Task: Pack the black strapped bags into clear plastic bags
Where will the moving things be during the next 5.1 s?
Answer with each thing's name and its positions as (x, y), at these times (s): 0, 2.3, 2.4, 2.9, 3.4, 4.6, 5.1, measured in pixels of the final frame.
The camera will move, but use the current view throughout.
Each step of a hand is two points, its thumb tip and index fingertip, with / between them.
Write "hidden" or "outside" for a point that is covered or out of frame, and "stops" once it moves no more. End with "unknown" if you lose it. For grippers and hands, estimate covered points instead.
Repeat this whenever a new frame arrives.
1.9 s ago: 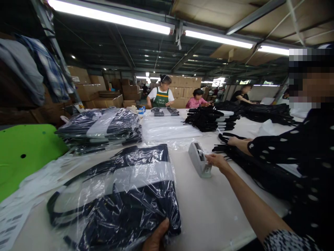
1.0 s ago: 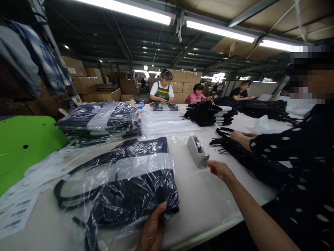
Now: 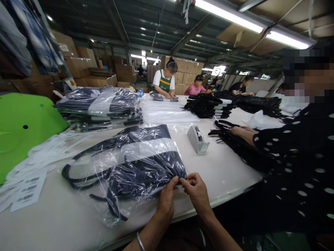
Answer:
black strapped bag in clear plastic wrap: (135, 164) (109, 170) (109, 170) (96, 180) (92, 178) hidden hidden
left hand: (177, 177)/(176, 177) (40, 191)/(29, 193) (40, 198)/(31, 194) (140, 216)/(136, 208) (136, 210)/(124, 205) unknown
right hand: (180, 177)/(187, 179) (162, 180)/(164, 170) (161, 182)/(163, 172) (150, 207)/(145, 191) (135, 210)/(129, 212) (211, 133)/(210, 135) (201, 137)/(203, 139)

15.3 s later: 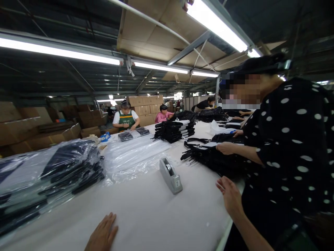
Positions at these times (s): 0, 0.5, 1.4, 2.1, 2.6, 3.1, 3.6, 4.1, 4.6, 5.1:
black strapped bag with white band and tags: (217, 146) (217, 146) outside outside outside (119, 250) (117, 250) (120, 249) outside outside
left hand: (114, 227)/(114, 216) outside/(110, 242) outside unknown
right hand: (222, 177)/(222, 177) (238, 148)/(233, 152) unknown

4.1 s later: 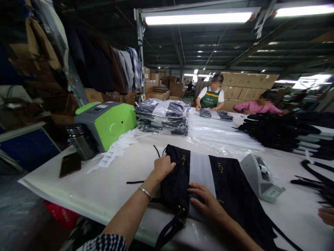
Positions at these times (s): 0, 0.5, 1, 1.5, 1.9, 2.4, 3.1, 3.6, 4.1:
black strapped bag with white band and tags: (201, 185) (194, 179) (195, 178) (190, 180) (189, 179) (189, 179) (190, 180) (192, 181) (192, 178)
left hand: (177, 163)/(171, 163) (166, 155)/(162, 157) (165, 152)/(164, 148) (169, 150)/(164, 143) (166, 147)/(163, 143) (167, 148)/(163, 143) (173, 152)/(169, 146) (169, 173)/(170, 163) (217, 202)/(218, 206)
right hand: (191, 200)/(187, 193) (183, 203)/(178, 191) (187, 204)/(182, 195) (209, 155)/(211, 150) (227, 155)/(226, 153) (230, 182)/(231, 187) (238, 207)/(237, 195) (221, 194)/(220, 184) (231, 202)/(226, 194)

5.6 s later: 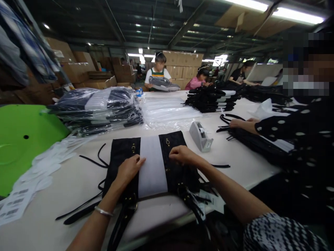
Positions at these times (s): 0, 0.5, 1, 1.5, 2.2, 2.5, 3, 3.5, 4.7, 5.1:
left hand: (145, 159)/(143, 161) (194, 196)/(195, 198) (189, 171)/(185, 177) (182, 181)/(176, 178) (185, 182)/(180, 176) (176, 171)/(171, 175) (178, 169)/(172, 169) (165, 163)/(166, 163) (150, 226)/(155, 211) (129, 145)/(124, 139)
right hand: (171, 161)/(171, 160) (220, 217)/(219, 214) (229, 229)/(219, 219) (192, 196)/(189, 193) (189, 157)/(191, 160) (189, 158)/(188, 160) (180, 170)/(181, 173) (168, 158)/(170, 158) (169, 164)/(168, 165) (163, 132)/(168, 128)

